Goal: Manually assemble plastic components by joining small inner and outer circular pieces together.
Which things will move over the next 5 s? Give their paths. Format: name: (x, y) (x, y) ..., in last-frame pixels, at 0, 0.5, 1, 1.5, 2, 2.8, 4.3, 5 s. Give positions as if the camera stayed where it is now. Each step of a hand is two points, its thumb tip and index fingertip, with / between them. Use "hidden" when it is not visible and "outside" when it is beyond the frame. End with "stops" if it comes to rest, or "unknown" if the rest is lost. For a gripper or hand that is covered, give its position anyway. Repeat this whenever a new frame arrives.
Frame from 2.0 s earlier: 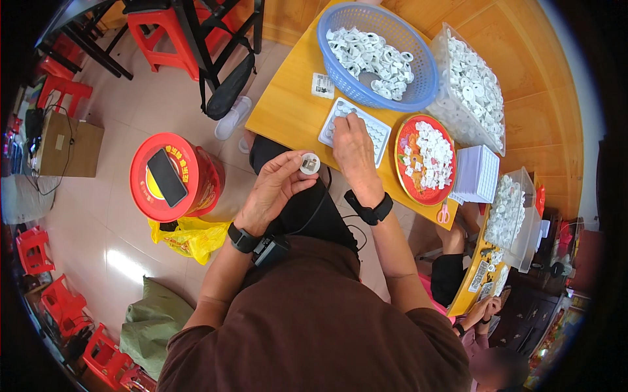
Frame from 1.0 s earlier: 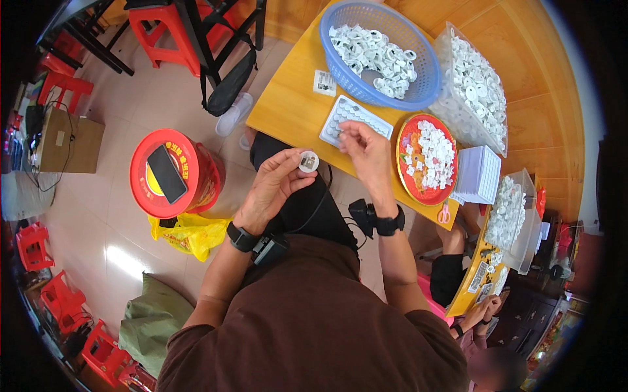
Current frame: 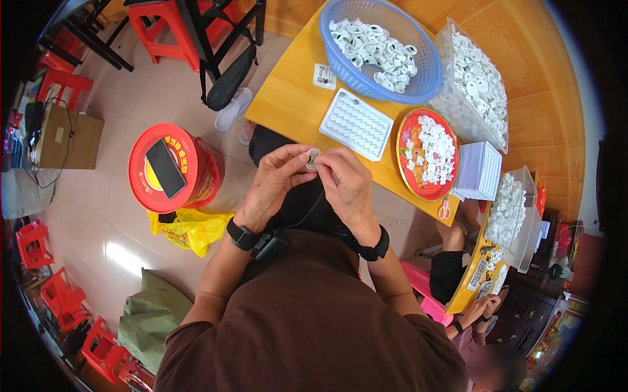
round white plastic housing: (312, 160) (313, 161) (315, 161) (326, 160) (322, 164) (323, 168) stops
small white plastic cover: hidden hidden hidden hidden (416, 163) (410, 161) hidden (333, 169)
left hand: (302, 155)/(311, 147) (304, 157)/(313, 149) (307, 157)/(316, 149) (319, 156)/(327, 150) (312, 159)/(322, 153) (313, 162)/(322, 156) (325, 166)/(330, 162) (327, 168)/(327, 162)
right hand: (321, 163)/(323, 159) (323, 164)/(323, 159) (323, 163)/(324, 155) (329, 157)/(334, 154) (327, 161)/(335, 150) (409, 166)/(412, 160) (333, 174)/(336, 165) (332, 171)/(334, 167)

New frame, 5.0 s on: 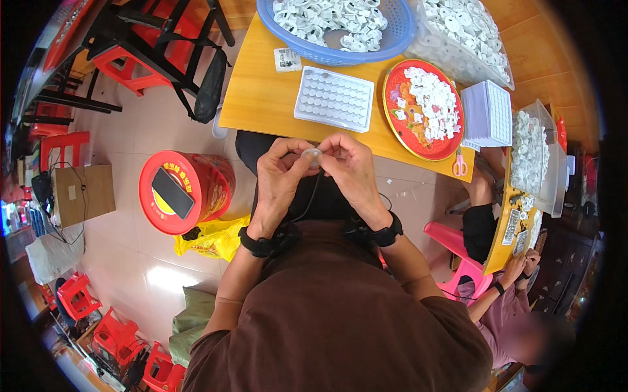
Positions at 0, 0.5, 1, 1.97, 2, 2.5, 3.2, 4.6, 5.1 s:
left hand: (311, 154)/(311, 148) (310, 155)/(312, 144) (310, 162)/(318, 144) (306, 154)/(307, 145) (305, 154)/(306, 145) (299, 159)/(299, 147) (286, 150)/(286, 154) (288, 150)/(286, 155) (282, 144)/(285, 145)
right hand: (318, 156)/(319, 151) (323, 151)/(323, 146) (323, 163)/(322, 150) (320, 158)/(322, 148) (319, 158)/(321, 149) (311, 158)/(314, 152) (558, 178)/(564, 177) (369, 28)/(359, 24) (365, 40)/(357, 26)

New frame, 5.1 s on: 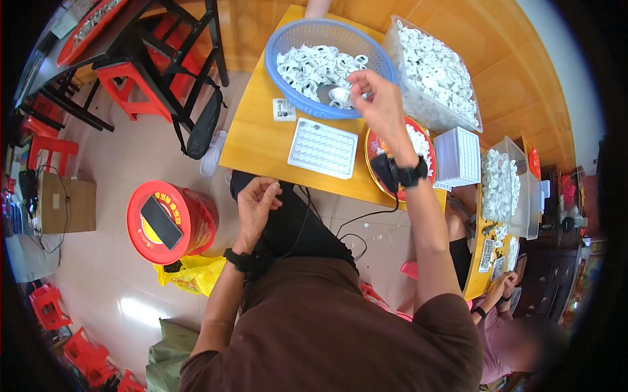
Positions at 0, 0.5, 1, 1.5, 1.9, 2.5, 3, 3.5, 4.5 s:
round white plastic housing: hidden (297, 175) (297, 183) (310, 195) (305, 203) (295, 198) (295, 194) (290, 190) (294, 196)
left hand: (276, 184)/(278, 185) (284, 173)/(297, 162) (281, 178)/(294, 171) (296, 186)/(301, 180) (293, 195)/(305, 187) (282, 192)/(296, 184) (280, 190)/(296, 183) (277, 188)/(288, 181) (284, 191)/(292, 184)
right hand: (355, 96)/(350, 83) (306, 193)/(302, 184) (318, 182)/(320, 174) (314, 194)/(316, 182) (316, 191)/(310, 181) (319, 140)/(320, 136) (319, 140)/(320, 140) (311, 164)/(311, 155) (302, 191)/(298, 183)

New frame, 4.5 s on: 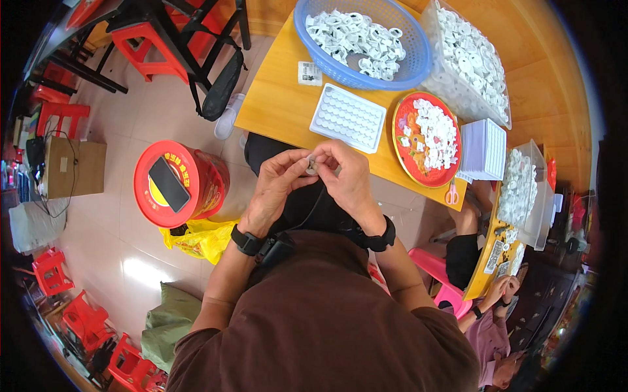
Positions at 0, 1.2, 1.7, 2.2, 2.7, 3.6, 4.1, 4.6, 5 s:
right hand: (321, 161)/(319, 153) (339, 110)/(338, 100) (334, 107)/(335, 104) (322, 159)/(321, 153) (324, 165)/(320, 155) (322, 165)/(321, 161) (326, 169)/(331, 163) stops

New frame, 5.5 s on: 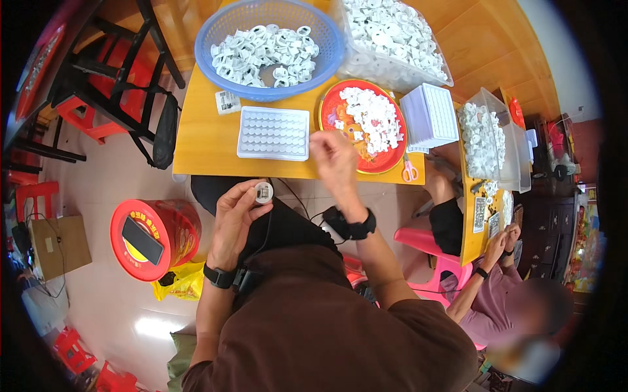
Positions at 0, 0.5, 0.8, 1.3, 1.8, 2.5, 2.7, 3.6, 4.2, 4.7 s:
round white plastic housing: (263, 193) (265, 200) (263, 194) (262, 195) (269, 199) (263, 199) (261, 202) (255, 206) (265, 194) (265, 199)
small white plastic cover: (358, 135) (334, 141) (318, 144) (261, 197) (268, 200) hidden hidden hidden (264, 194) (264, 199)
left hand: (250, 189)/(260, 181) (254, 196)/(263, 186) (251, 192)/(261, 183) (252, 192)/(261, 183) (258, 194)/(267, 186) (253, 194)/(257, 189) (252, 195)/(256, 189) (252, 199)/(253, 193) (261, 200)/(262, 184) (259, 206)/(261, 189)
right hand: (313, 148)/(316, 141) (345, 134)/(346, 130) (326, 141)/(322, 139) (271, 193)/(270, 188) (274, 195)/(275, 190) (265, 194)/(271, 184) (265, 193)/(270, 187) (258, 196)/(264, 194) (270, 196)/(268, 185) (272, 198)/(267, 189)

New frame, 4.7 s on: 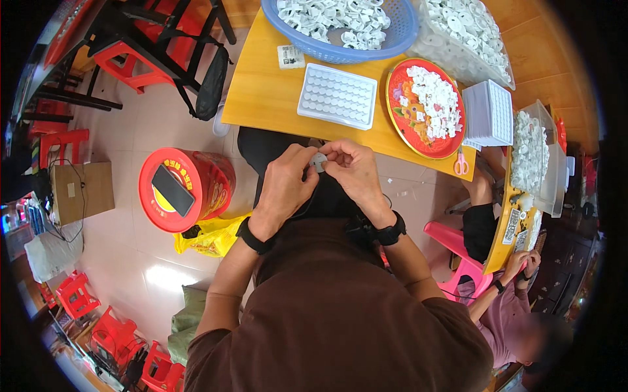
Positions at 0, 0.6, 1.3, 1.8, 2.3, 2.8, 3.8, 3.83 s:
round white plastic housing: (318, 162) (319, 156) (305, 154) (306, 156) (494, 140) hidden hidden hidden
left hand: (310, 168)/(316, 150) (309, 161)/(318, 143) (298, 157)/(299, 147) (300, 158)/(299, 149) (291, 150)/(292, 150) (288, 149)/(289, 148) (271, 147)/(263, 130) (270, 147)/(263, 131)
right hand: (325, 162)/(321, 152) (325, 162)/(326, 148) (313, 157)/(314, 148) (317, 160)/(319, 151) (501, 149)/(507, 144) (424, 165)/(423, 161) (364, 205)/(359, 196) (363, 207)/(359, 197)

